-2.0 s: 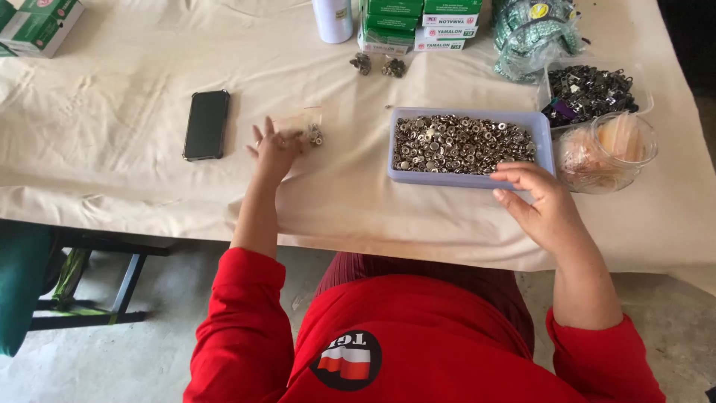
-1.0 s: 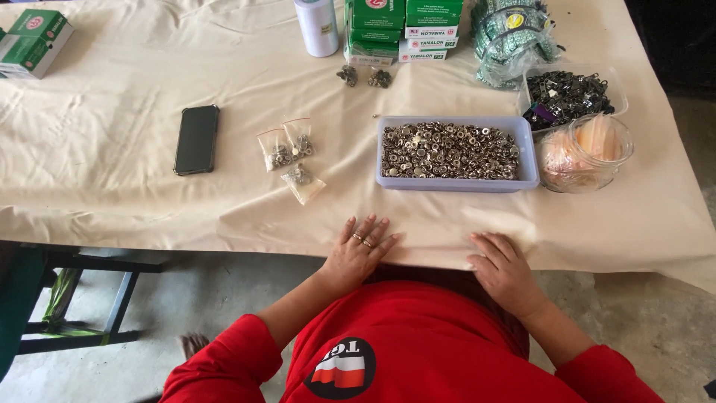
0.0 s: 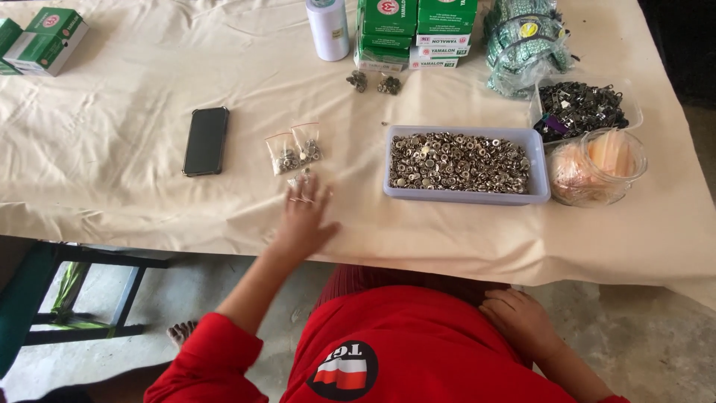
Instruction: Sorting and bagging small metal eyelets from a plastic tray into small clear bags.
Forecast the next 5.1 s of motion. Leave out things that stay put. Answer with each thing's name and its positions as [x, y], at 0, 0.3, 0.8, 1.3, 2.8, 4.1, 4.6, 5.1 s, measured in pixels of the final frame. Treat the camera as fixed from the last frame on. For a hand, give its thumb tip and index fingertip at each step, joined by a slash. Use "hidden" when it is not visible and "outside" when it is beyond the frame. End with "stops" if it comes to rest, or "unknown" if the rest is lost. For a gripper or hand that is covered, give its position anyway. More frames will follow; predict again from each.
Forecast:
small clear zip bag filled with eyelets: [299, 181] [304, 181] [290, 157] hidden [291, 159] stops
small clear zip bag: hidden hidden hidden [605, 152] [469, 178] [440, 264] [433, 209] [420, 139]
left hand: [337, 225]/[328, 185] [299, 199]/[313, 183] [276, 135]/[282, 132] [335, 147]/[315, 112] [463, 186]/[463, 182] [437, 283]/[451, 268] [437, 231]/[450, 204] [435, 148]/[427, 121]
right hand: [486, 309]/[485, 309] [480, 304]/[483, 301] [665, 166]/[666, 170] [628, 146]/[618, 147] [521, 185]/[521, 161] [438, 275]/[457, 289] [475, 197]/[462, 184] [441, 171]/[437, 159]

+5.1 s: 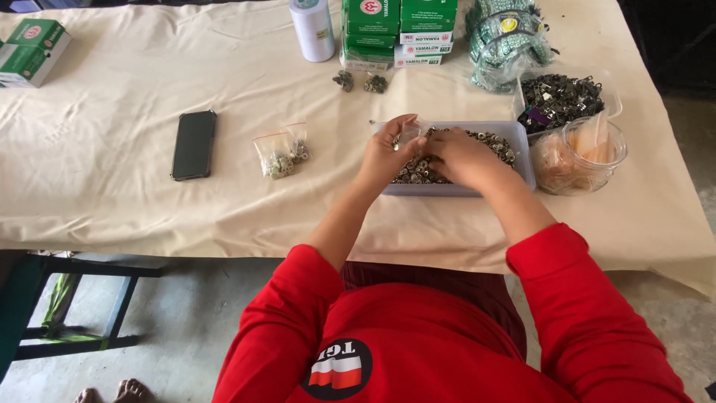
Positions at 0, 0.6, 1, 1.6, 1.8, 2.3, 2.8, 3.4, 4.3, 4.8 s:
small clear zip bag: [407, 134] [425, 142] [424, 142] [429, 145] stops
pinch of small metal eyelets: hidden [462, 151] [476, 147] [471, 139] [479, 141] [478, 130] [447, 137] hidden hidden hidden
left hand: [422, 143]/[413, 116] [437, 153]/[430, 128] [435, 154]/[427, 130] [438, 159]/[431, 133] stops
right hand: [429, 166]/[425, 154] [460, 164]/[457, 153] [474, 137]/[474, 131] [476, 137]/[474, 125] [478, 129]/[475, 123] [469, 135]/[464, 123] [450, 137]/[441, 129] [454, 162]/[452, 144] [452, 139]/[446, 129] [452, 137]/[446, 128]

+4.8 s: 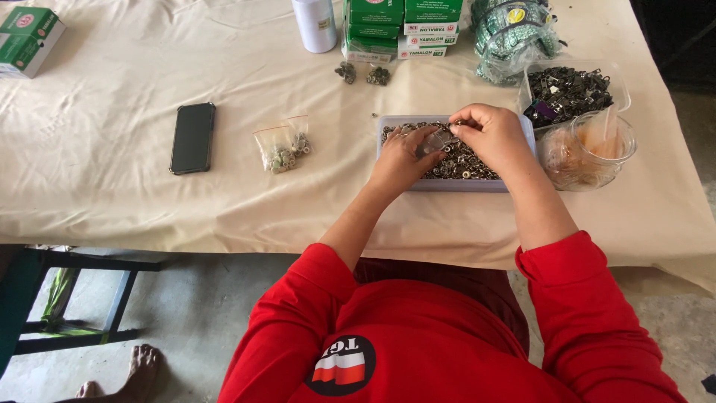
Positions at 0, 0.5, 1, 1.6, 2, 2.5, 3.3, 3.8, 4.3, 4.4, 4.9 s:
right hand: [457, 132]/[451, 123] [470, 134]/[466, 130] [476, 141]/[474, 129] [475, 138]/[473, 126] [471, 131]/[468, 118] [457, 137]/[448, 125] [461, 128]/[457, 120] [453, 137]/[446, 127] [451, 136]/[437, 128] [454, 134]/[445, 124] [464, 135]/[454, 128]

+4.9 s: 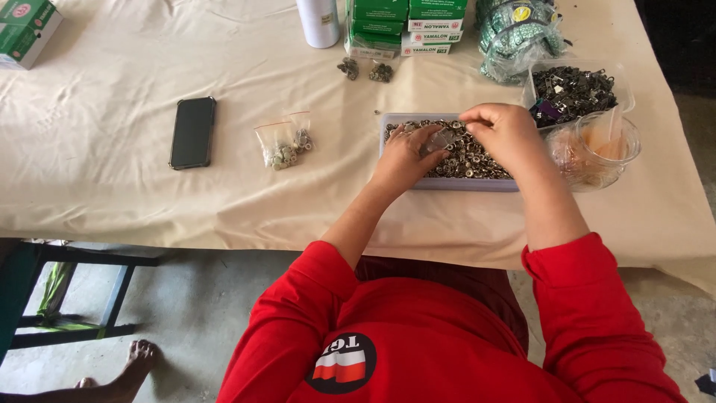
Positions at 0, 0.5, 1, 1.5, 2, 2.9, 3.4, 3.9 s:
right hand: [470, 133]/[460, 126] [471, 144]/[468, 135] [471, 127]/[474, 120] [462, 125]/[463, 119] [452, 135]/[450, 126] [467, 123]/[467, 117] [467, 127]/[465, 115] [464, 129]/[453, 122]

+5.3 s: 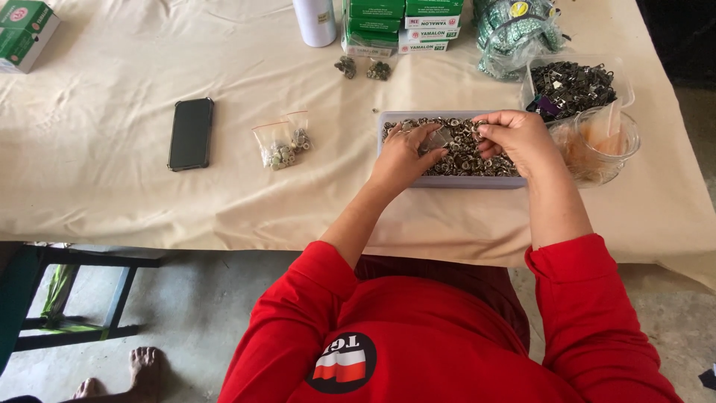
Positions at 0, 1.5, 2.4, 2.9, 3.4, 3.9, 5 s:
small clear zip bag: [435, 139] [435, 139] [417, 130] [263, 129] [256, 150] [260, 156] [260, 156]
left hand: [444, 152]/[439, 125] [444, 153]/[439, 126] [433, 132]/[428, 112] [275, 120]/[256, 104] [271, 144]/[246, 134] [282, 134]/[246, 113] [458, 219]/[468, 207]
right hand: [479, 131]/[475, 122] [455, 132]/[448, 122] [463, 133]/[456, 128] [487, 150]/[481, 143] [497, 154]/[492, 148] [666, 106]/[663, 102] [464, 209]/[462, 207]

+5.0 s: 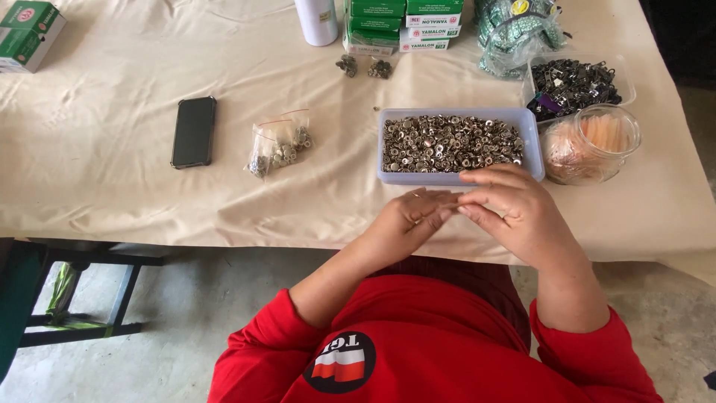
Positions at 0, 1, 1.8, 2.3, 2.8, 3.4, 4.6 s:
small clear zip bag: [453, 203] [432, 228] [412, 172] [429, 129] [435, 135] stops
left hand: [457, 215]/[467, 203] [428, 223]/[436, 224] [421, 190]/[425, 177] [442, 142]/[430, 109] [443, 152]/[437, 117] stops
right hand: [463, 205]/[461, 203] [436, 238]/[438, 241] [460, 149]/[454, 141] [458, 149]/[453, 143] [478, 132]/[473, 123] [462, 122]/[461, 115] [452, 127]/[444, 121]

